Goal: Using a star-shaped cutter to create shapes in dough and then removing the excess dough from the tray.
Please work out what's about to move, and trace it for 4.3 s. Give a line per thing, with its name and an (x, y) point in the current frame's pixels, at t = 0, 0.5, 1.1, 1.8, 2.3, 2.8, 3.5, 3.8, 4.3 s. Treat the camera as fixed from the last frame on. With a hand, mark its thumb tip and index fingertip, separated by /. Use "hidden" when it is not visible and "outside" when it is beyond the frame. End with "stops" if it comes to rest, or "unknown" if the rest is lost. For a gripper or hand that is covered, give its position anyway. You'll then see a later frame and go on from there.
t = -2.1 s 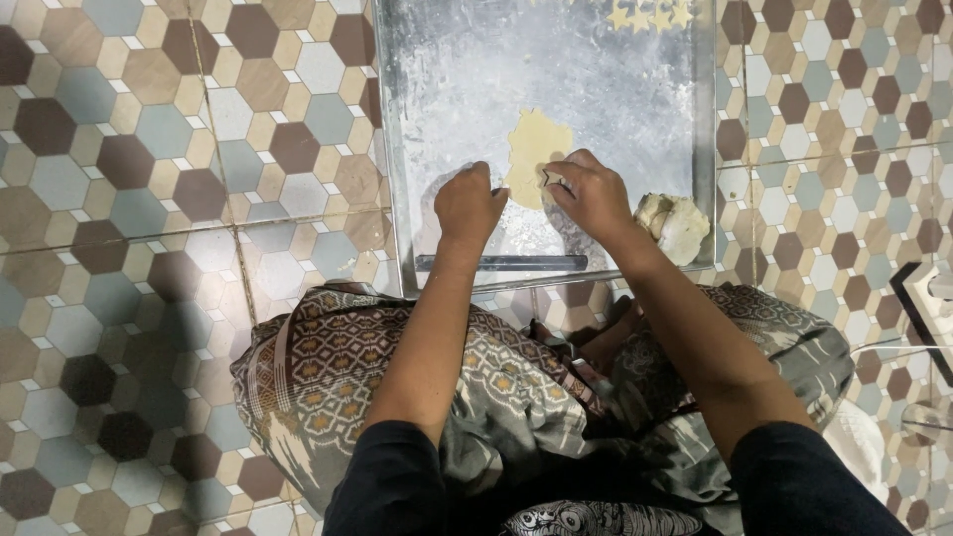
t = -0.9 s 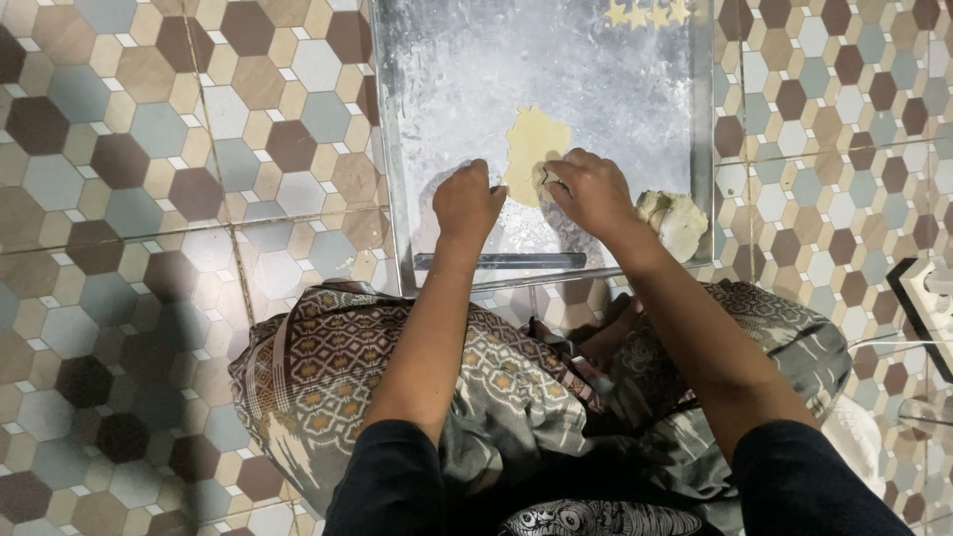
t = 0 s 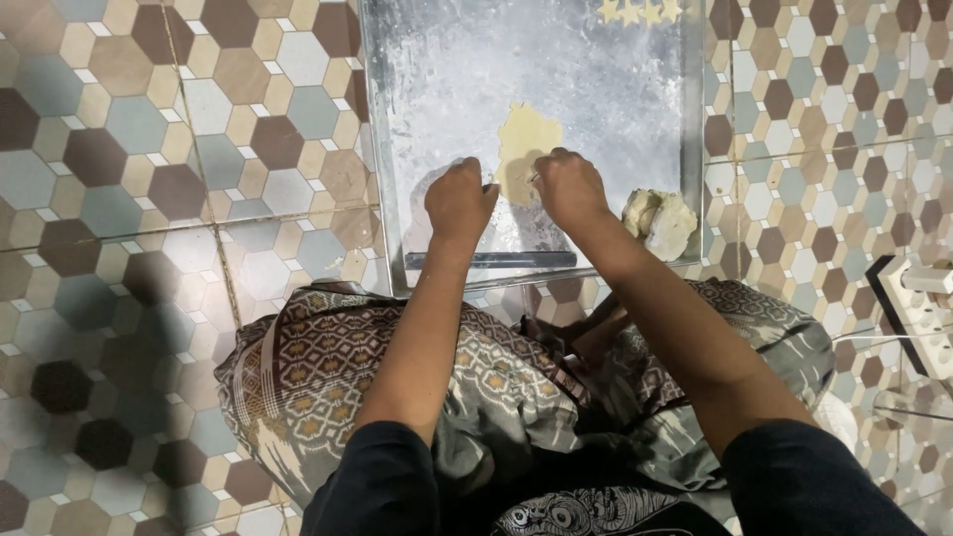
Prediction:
small metal star-shaped cookie cutter: (538, 174) (538, 173) (536, 178) (534, 179) (548, 177) (570, 172) (552, 152) stops
left hand: (492, 184)/(476, 184) (492, 185)/(476, 181) (516, 182)/(492, 173) (473, 215)/(458, 200) (465, 210)/(449, 195) stops
right hand: (543, 183)/(543, 174) (544, 179)/(544, 175) (545, 177)/(542, 173) (540, 185)/(539, 173) (546, 188)/(548, 169) (564, 181)/(571, 155) (551, 163)/(555, 141) (566, 156)/(566, 134) (564, 164)/(557, 143)

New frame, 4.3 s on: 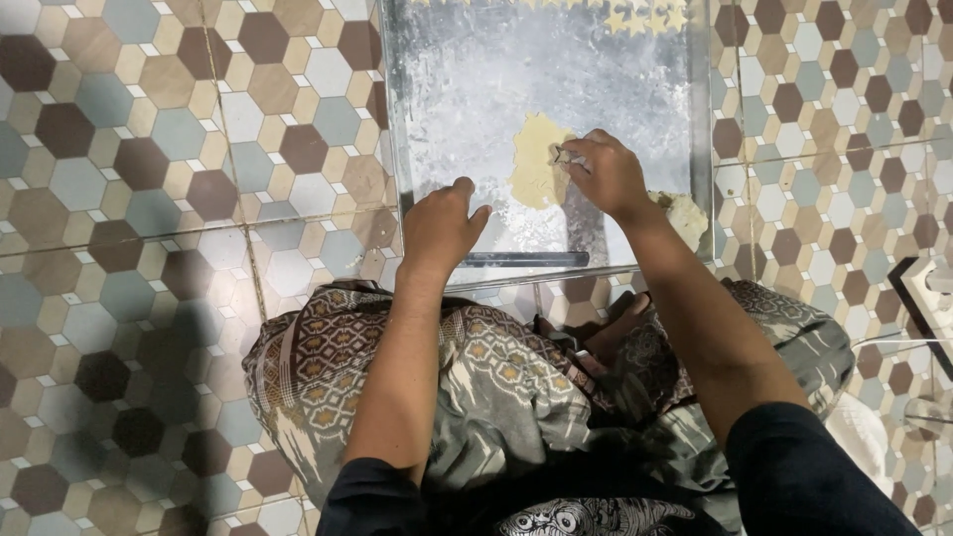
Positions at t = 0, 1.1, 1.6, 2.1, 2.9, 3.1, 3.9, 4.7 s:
left hand: (479, 211)/(464, 195) (479, 211)/(464, 195) (479, 212)/(465, 196) (479, 213)/(463, 199) (492, 223)/(480, 218) (493, 224)/(481, 220) (494, 222)/(480, 217) (489, 214)/(474, 209)

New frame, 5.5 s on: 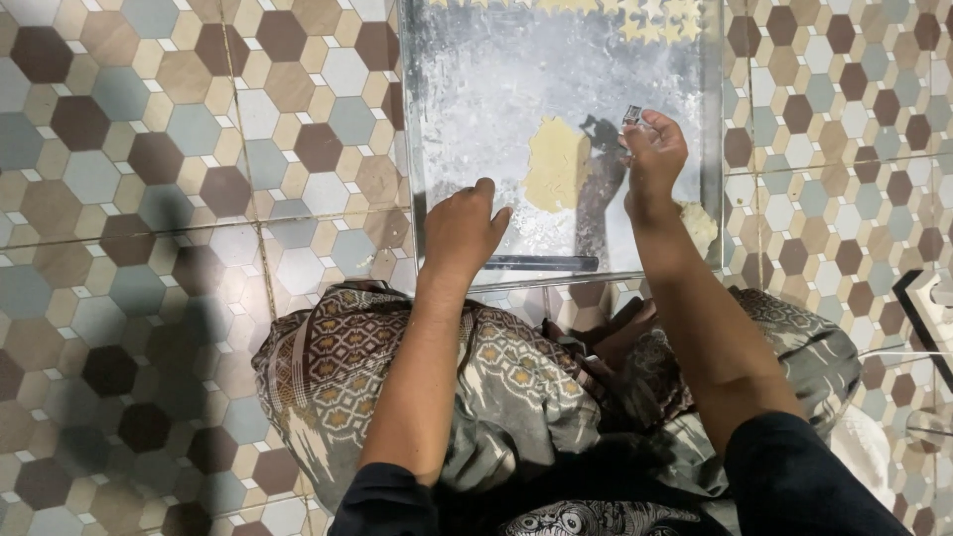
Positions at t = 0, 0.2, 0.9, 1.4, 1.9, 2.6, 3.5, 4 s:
small metal star-shaped cookie cutter: (633, 118) (631, 123) (565, 160) (554, 160) stops
right hand: (626, 125)/(645, 115) (624, 131)/(642, 120) (567, 168)/(557, 147) (587, 153)/(578, 126) (589, 167)/(578, 138) (576, 165)/(556, 142) (582, 161)/(563, 138) (570, 165)/(559, 138)

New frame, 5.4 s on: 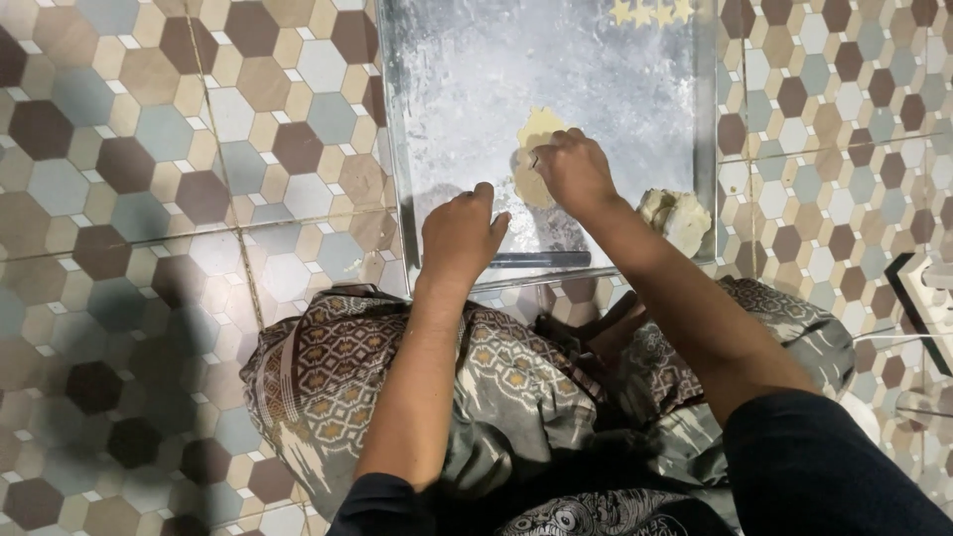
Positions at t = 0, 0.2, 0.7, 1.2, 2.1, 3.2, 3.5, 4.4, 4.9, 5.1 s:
small metal star-shaped cookie cutter: (536, 159) (535, 156) (534, 160) (535, 161) (535, 164) (548, 141) (540, 134) stops
right hand: (544, 170)/(540, 157) (542, 168)/(537, 155) (541, 170)/(538, 156) (541, 173)/(537, 157) (541, 173)/(536, 147) (549, 150)/(550, 130) (550, 143)/(545, 124) (551, 151)/(543, 126) (551, 148)/(539, 131) (551, 149)/(538, 132)

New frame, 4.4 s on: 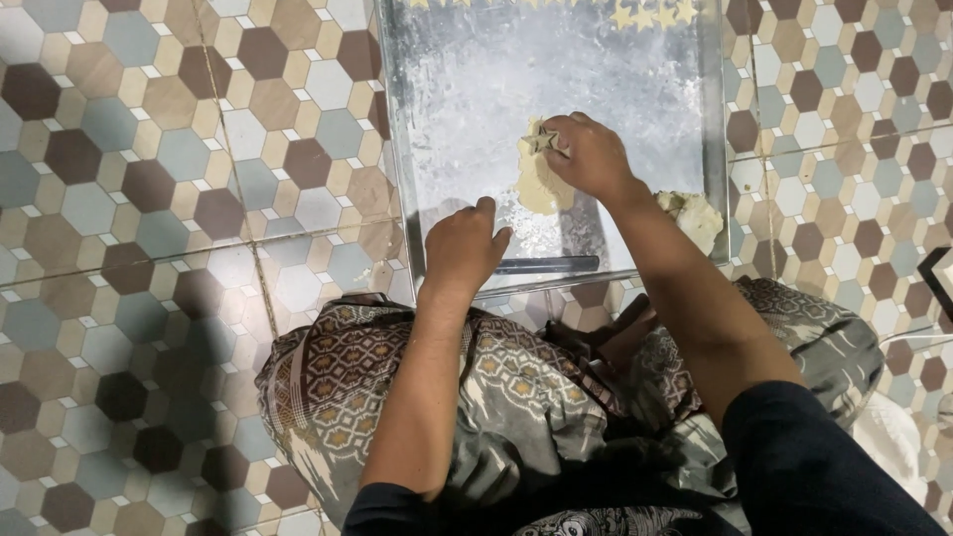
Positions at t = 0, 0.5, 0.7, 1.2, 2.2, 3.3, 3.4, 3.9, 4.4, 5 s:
small metal star-shaped cookie cutter: (542, 140) (541, 142) (542, 142) (541, 145) (539, 150) (536, 153) stops
left hand: (500, 230)/(484, 222) (500, 231)/(485, 224) (500, 232)/(485, 224) (499, 232)/(485, 225) (503, 234)/(488, 224) (507, 240)/(492, 230) (509, 242)/(496, 232) (516, 248)/(503, 236) (520, 251)/(507, 237) (510, 243)/(500, 231)
right hand: (554, 154)/(546, 129) (554, 151)/(542, 135) (554, 152)/(541, 136) (551, 155)/(539, 136) (550, 150)/(534, 141) (546, 148)/(539, 147) (541, 151)/(540, 152) (538, 149)/(541, 154) (537, 148)/(536, 153) (543, 149)/(547, 155)

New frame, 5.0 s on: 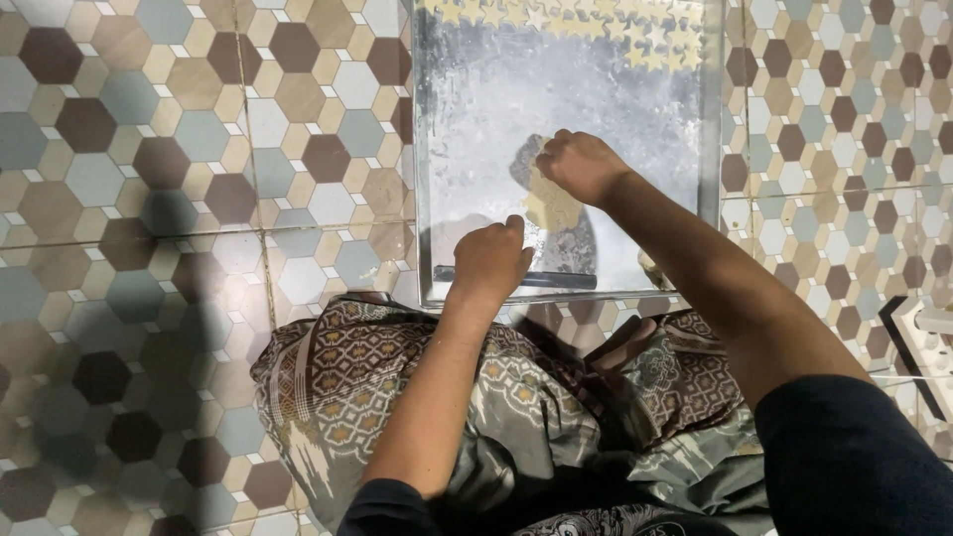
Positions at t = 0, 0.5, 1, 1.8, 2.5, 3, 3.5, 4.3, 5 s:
small metal star-shaped cookie cutter: (542, 170) (543, 169) (545, 159) (542, 156) (533, 166) (555, 152) stops
right hand: (554, 163)/(557, 169) (551, 167)/(558, 173) (551, 161)/(549, 161) (554, 165)/(540, 146) (546, 167)/(532, 156) (556, 154)/(554, 138) (563, 166)/(559, 148) (578, 168)/(582, 155) (559, 169)/(554, 132)

